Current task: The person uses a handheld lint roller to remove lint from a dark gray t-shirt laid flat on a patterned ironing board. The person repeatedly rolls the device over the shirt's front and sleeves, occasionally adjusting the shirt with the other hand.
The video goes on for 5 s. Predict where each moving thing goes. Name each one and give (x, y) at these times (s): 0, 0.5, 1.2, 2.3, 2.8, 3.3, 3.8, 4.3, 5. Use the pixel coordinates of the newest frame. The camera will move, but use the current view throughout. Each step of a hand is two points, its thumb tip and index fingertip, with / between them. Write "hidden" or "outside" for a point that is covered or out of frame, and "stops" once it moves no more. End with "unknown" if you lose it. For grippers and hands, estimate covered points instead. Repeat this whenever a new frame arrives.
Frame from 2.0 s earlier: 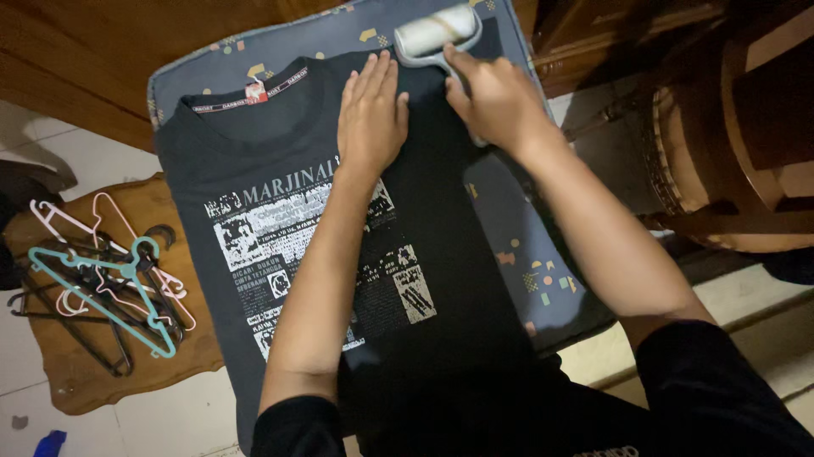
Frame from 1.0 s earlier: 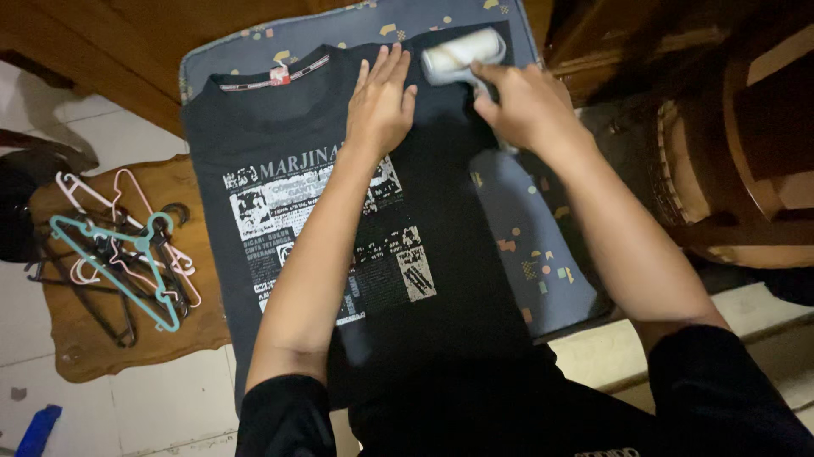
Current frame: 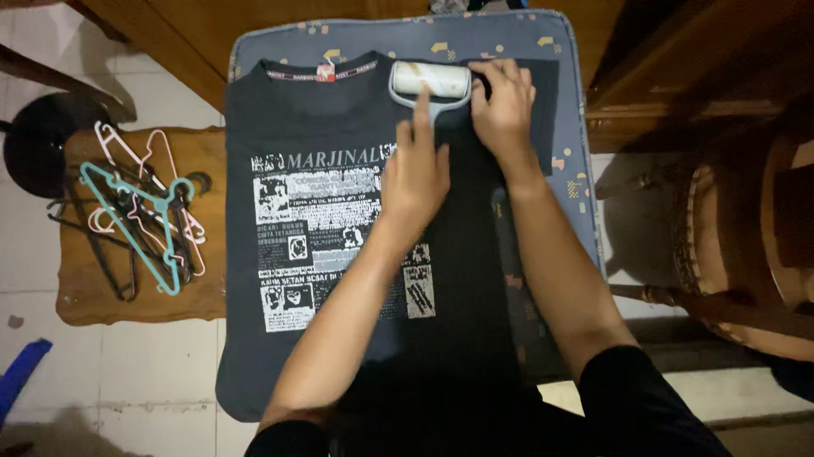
white lint roller with pale blue handle: (430, 86) (432, 122) (431, 84) (401, 141) (403, 51) (403, 102) (400, 131) (402, 131) (420, 107)
left hand: (441, 151)/(418, 93) (441, 189)/(429, 128) (446, 146)/(431, 90) (418, 199)/(399, 151) (423, 115)/(403, 63) (419, 167)/(401, 113) (415, 199)/(398, 152) (415, 197)/(398, 149) (435, 175)/(418, 124)
right hand: (476, 83)/(474, 66) (481, 86)/(475, 70) (481, 91)/(472, 69) (476, 89)/(470, 68) (456, 103)/(451, 75) (455, 106)/(449, 76) (453, 108)/(448, 80) (455, 107)/(451, 79) (495, 83)/(488, 63)

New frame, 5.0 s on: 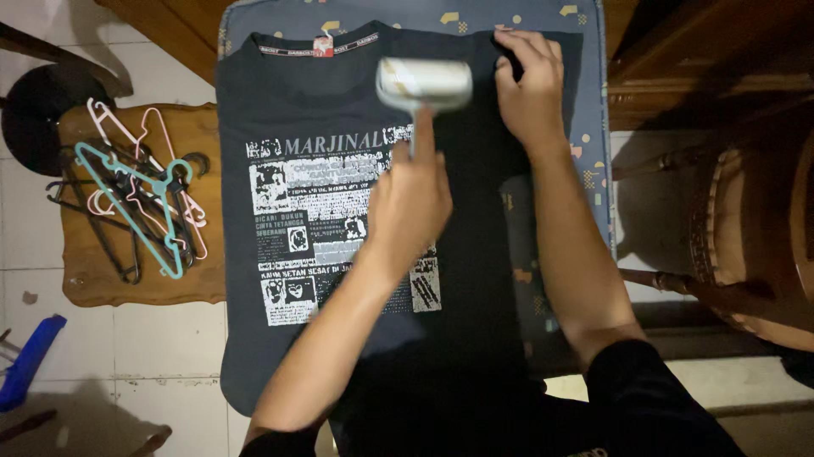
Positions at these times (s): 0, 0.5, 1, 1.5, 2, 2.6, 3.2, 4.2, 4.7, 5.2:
white lint roller with pale blue handle: (424, 85) (441, 44) (440, 45) (440, 36) (378, 103) (357, 29) (358, 42) (368, 105) (367, 102) (368, 53)
left hand: (439, 159)/(420, 104) (459, 121)/(438, 56) (455, 129)/(438, 61) (454, 120)/(439, 52) (400, 176)/(372, 124) (381, 93)/(352, 39) (392, 108)/(357, 56) (395, 181)/(366, 130) (387, 178)/(360, 121) (391, 132)/(363, 70)
right hand: (505, 59)/(498, 36) (503, 68)/(496, 42) (500, 67)/(496, 39) (497, 67)/(494, 39) (483, 74)/(484, 43) (430, 100)/(426, 61) stops

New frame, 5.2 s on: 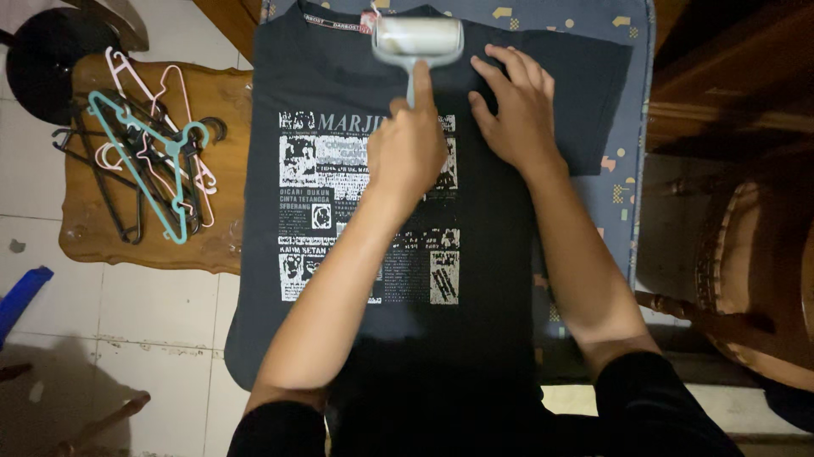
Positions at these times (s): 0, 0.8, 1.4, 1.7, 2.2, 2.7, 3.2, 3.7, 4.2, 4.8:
white lint roller with pale blue handle: (418, 42) (422, 7) (437, 81) (449, 10) (449, 2) (468, 100) (480, 60) (483, 42) (478, 95) (477, 98)
left hand: (427, 126)/(411, 59) (434, 88)/(414, 29) (442, 146)/(431, 91) (454, 84)/(442, 25) (452, 78)/(440, 18) (469, 178)/(463, 124) (482, 135)/(475, 78) (487, 120)/(477, 59) (477, 171)/(470, 109) (481, 175)/(470, 119)
right hand: (473, 98)/(474, 61) (477, 95)/(479, 58) (509, 82)/(514, 55) (507, 85)/(513, 52) (505, 83)/(513, 51) (534, 77)/(531, 52) stops

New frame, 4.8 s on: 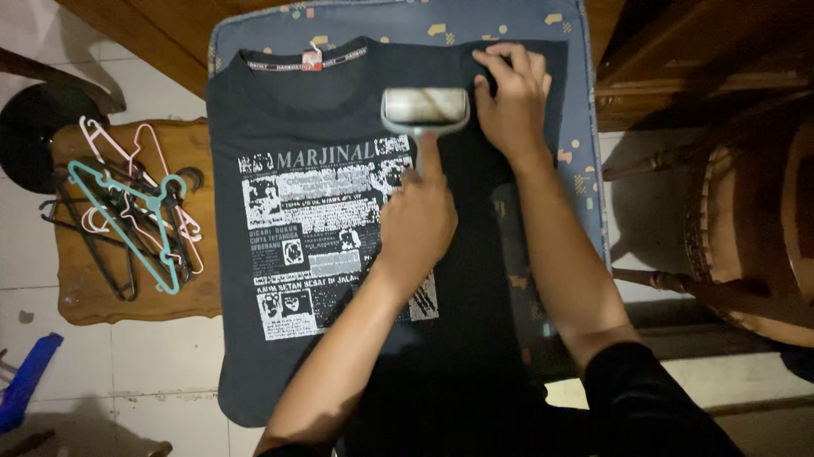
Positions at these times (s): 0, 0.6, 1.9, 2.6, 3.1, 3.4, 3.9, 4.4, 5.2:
white lint roller with pale blue handle: (425, 110) (374, 124) (350, 68) (355, 90) (345, 42) (349, 93) (399, 89) (402, 79) (427, 140)
left hand: (443, 183)/(421, 132) (397, 190)/(371, 139) (383, 137)/(348, 84) (386, 160)/(352, 110) (373, 106)/(341, 54) (375, 160)/(347, 110) (416, 157)/(397, 103) (422, 148)/(403, 96) (443, 207)/(422, 154)
right hand: (480, 80)/(477, 53) (464, 89)/(462, 61) (418, 122)/(412, 85) (418, 121)/(412, 84) (419, 121)/(413, 84) (417, 120)/(411, 84) (466, 88)/(461, 61) (458, 95)/(458, 63) (490, 78)/(482, 58)

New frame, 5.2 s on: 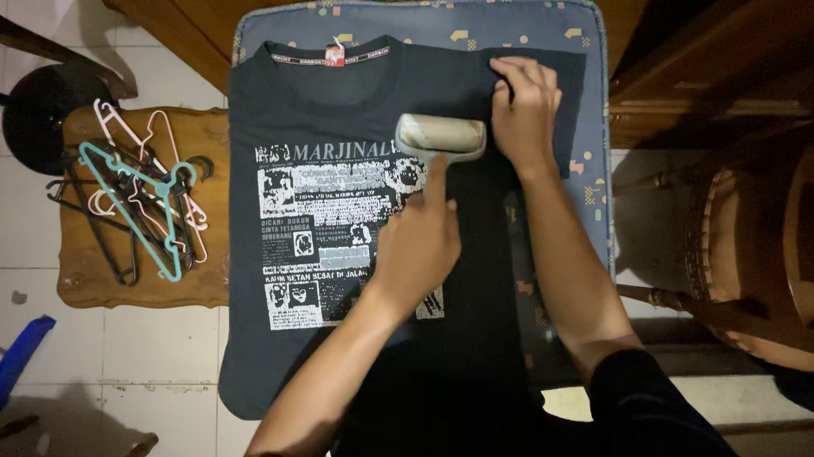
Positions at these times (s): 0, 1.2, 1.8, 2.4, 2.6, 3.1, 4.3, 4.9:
white lint roller with pale blue handle: (440, 140) (451, 60) (452, 45) (410, 133) (413, 87) (387, 109) (362, 35) (376, 122)
left hand: (452, 206)/(434, 153) (468, 132)/(450, 78) (468, 116)/(451, 60) (423, 199)/(403, 143) (429, 154)/(408, 102) (410, 179)/(383, 126) (394, 104)/(361, 50) (395, 193)/(368, 143)
right hand: (502, 84)/(495, 63) (506, 84)/(499, 60) (505, 86)/(496, 59) (492, 87)/(485, 64) (479, 94)/(469, 71) (470, 94)/(467, 69) (447, 114)/(439, 83) (446, 115)/(440, 85)

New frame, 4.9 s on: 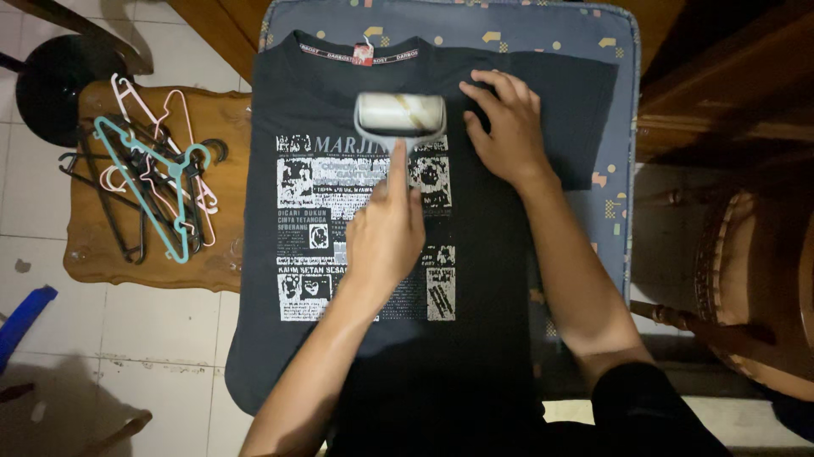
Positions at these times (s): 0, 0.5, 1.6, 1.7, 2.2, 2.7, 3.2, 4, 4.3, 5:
white lint roller with pale blue handle: (399, 118) (403, 35) (437, 131) (440, 107) (445, 97) (450, 88) (467, 107) (463, 92) (467, 87) (443, 122)
left hand: (412, 191)/(389, 138) (418, 101)/(396, 46) (443, 196)/(429, 144) (447, 178)/(435, 126) (455, 165)/(439, 112) (460, 160)/(443, 104) (470, 178)/(457, 123) (467, 168)/(455, 113) (471, 164)/(460, 107) (446, 194)/(433, 141)
right hand: (467, 117)/(464, 86) (468, 115)/(465, 84) (504, 93)/(504, 71) (506, 92)/(505, 70) (506, 95)/(506, 69) (513, 96)/(508, 70) (522, 99)/(506, 75) (522, 96)/(512, 70) (525, 99)/(515, 68) (510, 93)/(508, 67)

